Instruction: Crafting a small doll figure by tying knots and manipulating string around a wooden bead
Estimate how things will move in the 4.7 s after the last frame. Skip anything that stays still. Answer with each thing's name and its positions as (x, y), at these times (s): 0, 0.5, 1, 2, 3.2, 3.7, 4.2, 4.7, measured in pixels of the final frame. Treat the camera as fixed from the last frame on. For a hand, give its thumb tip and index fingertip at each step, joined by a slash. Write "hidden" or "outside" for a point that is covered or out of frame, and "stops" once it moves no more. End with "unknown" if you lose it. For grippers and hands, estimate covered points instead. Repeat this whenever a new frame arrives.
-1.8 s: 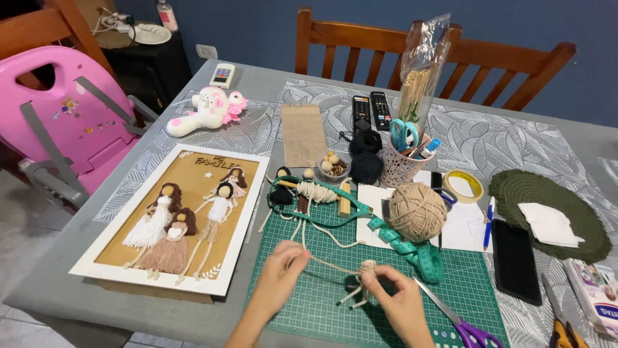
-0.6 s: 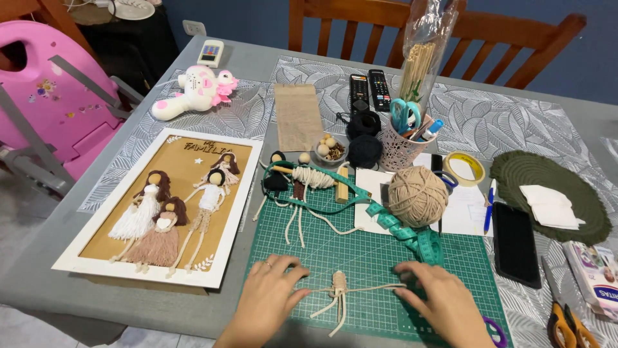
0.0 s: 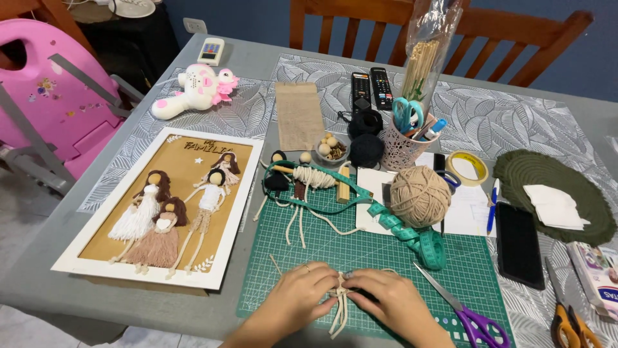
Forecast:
left hand: (336, 299)/(336, 284) (333, 290)/(336, 287) (336, 290)/(337, 287) (329, 278)/(329, 285) (335, 287)/(336, 283) (331, 284)/(334, 283) (329, 293)/(345, 280) (328, 291)/(343, 281)
right hand: (349, 297)/(345, 285) (350, 292)/(355, 287) (377, 296)/(370, 289) (360, 297)/(345, 286) (350, 292)/(351, 283) (348, 289)/(350, 283) (361, 297)/(347, 281) (356, 294)/(345, 280)

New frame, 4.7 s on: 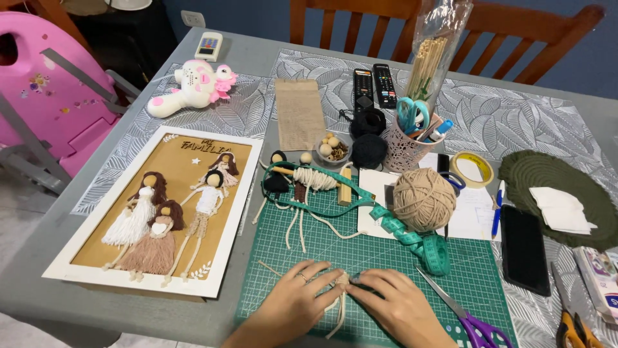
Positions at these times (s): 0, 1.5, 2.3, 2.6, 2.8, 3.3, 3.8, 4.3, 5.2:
small beige knotted cord doll: (344, 285) (340, 281) (345, 264) (360, 247) (361, 248) (360, 245) (367, 244) stops
left hand: (329, 297)/(344, 286) (340, 283)/(340, 276) (351, 277)/(353, 256) (367, 255)/(368, 227) (368, 260)/(369, 234) (367, 252)/(367, 230) (361, 252)/(369, 227) (361, 247)/(369, 230) (360, 251)/(370, 236)
right hand: (358, 300)/(347, 285) (342, 288)/(345, 278) (352, 269)/(354, 255) (367, 244)/(361, 237) (367, 248)/(361, 240) (363, 255)/(363, 233) (370, 250)/(370, 231) (370, 250)/(370, 232) (371, 251)/(371, 245)

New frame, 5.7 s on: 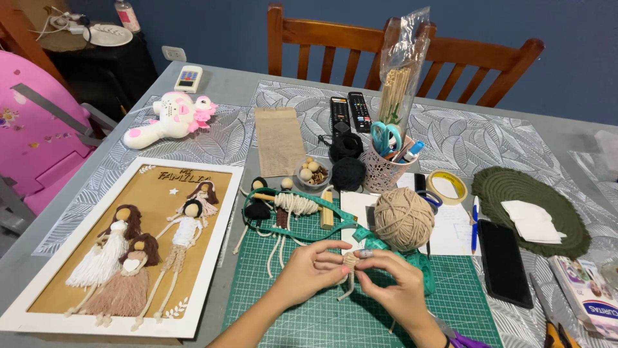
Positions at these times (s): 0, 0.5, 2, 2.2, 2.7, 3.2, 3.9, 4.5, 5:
left hand: (349, 272)/(352, 247) (350, 272)/(350, 258) (351, 274)/(348, 265) (351, 271)/(348, 265) (353, 269)/(350, 266) (344, 267)/(349, 257) (340, 270)/(348, 251) (342, 268)/(344, 252) (346, 269)/(343, 259)
right hand: (356, 272)/(357, 267) (355, 271)/(354, 264) (353, 270)/(360, 255) (352, 270)/(357, 258) (355, 264)/(353, 259) (357, 268)/(354, 254) (355, 268)/(352, 255) (357, 268)/(355, 257) (351, 273)/(352, 262)

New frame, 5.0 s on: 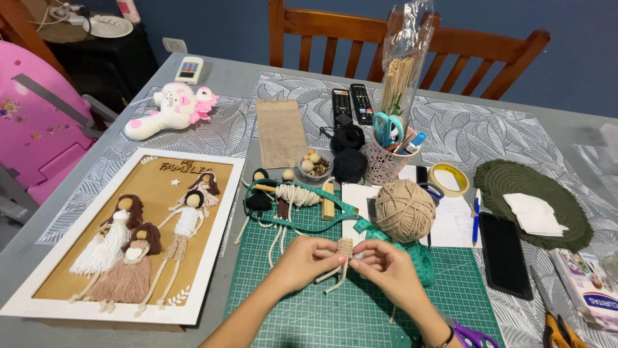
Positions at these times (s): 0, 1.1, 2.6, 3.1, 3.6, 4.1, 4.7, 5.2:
left hand: (347, 260)/(344, 250) (347, 250)/(346, 247) (345, 250)/(348, 274) (343, 260)/(331, 250) (340, 261)/(337, 265) (347, 261)/(355, 260) (345, 256)/(322, 271) (344, 248)/(348, 249)
right hand: (352, 264)/(353, 253) (350, 257)/(352, 254) (354, 250)/(353, 250) (348, 255)/(349, 257) (346, 260)/(346, 256) (346, 261)/(348, 257) (350, 260)/(349, 253) (357, 258)/(357, 256)

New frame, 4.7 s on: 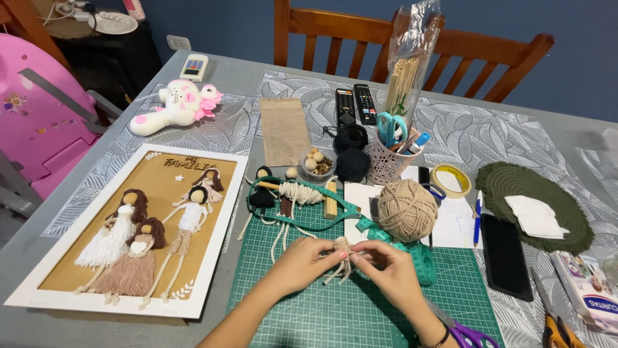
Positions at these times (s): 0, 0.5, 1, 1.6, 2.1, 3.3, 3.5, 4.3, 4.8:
small beige knotted cord doll: (343, 251) (343, 247) (343, 245) (347, 251) (338, 297) (331, 300) (332, 301) (332, 294) (330, 294)
left hand: (348, 254)/(324, 269) (347, 246)/(351, 247) (348, 244)/(354, 244) (351, 253)/(347, 253) (347, 305)/(329, 299) (324, 306)/(331, 297) (319, 313)/(329, 287) (301, 292)/(313, 287) (281, 293)/(291, 285)
right hand: (352, 258)/(351, 252) (359, 256)/(360, 254) (359, 254)/(354, 250) (359, 257)/(359, 262) (380, 293)/(387, 296) (346, 305)/(350, 299) (349, 308)/(351, 302) (348, 302)/(331, 287) (343, 301)/(329, 289)

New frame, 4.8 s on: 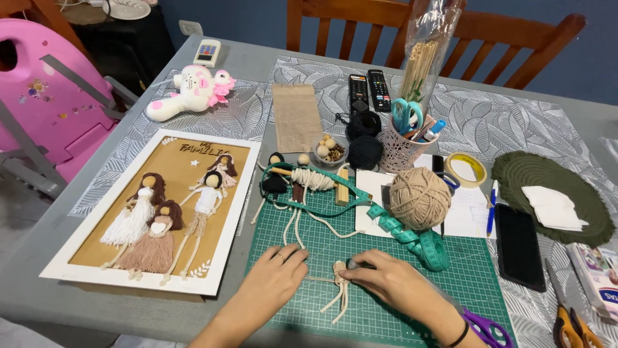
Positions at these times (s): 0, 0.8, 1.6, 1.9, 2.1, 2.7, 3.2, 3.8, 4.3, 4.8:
left hand: (293, 275)/(302, 267) (329, 279)/(342, 266) (342, 280)/(345, 277) (345, 278)/(346, 275) (344, 278)/(345, 275) (333, 276)/(343, 268) (332, 268)/(331, 273) (341, 279)/(341, 271) (339, 276)/(341, 272) (327, 284)/(335, 266)

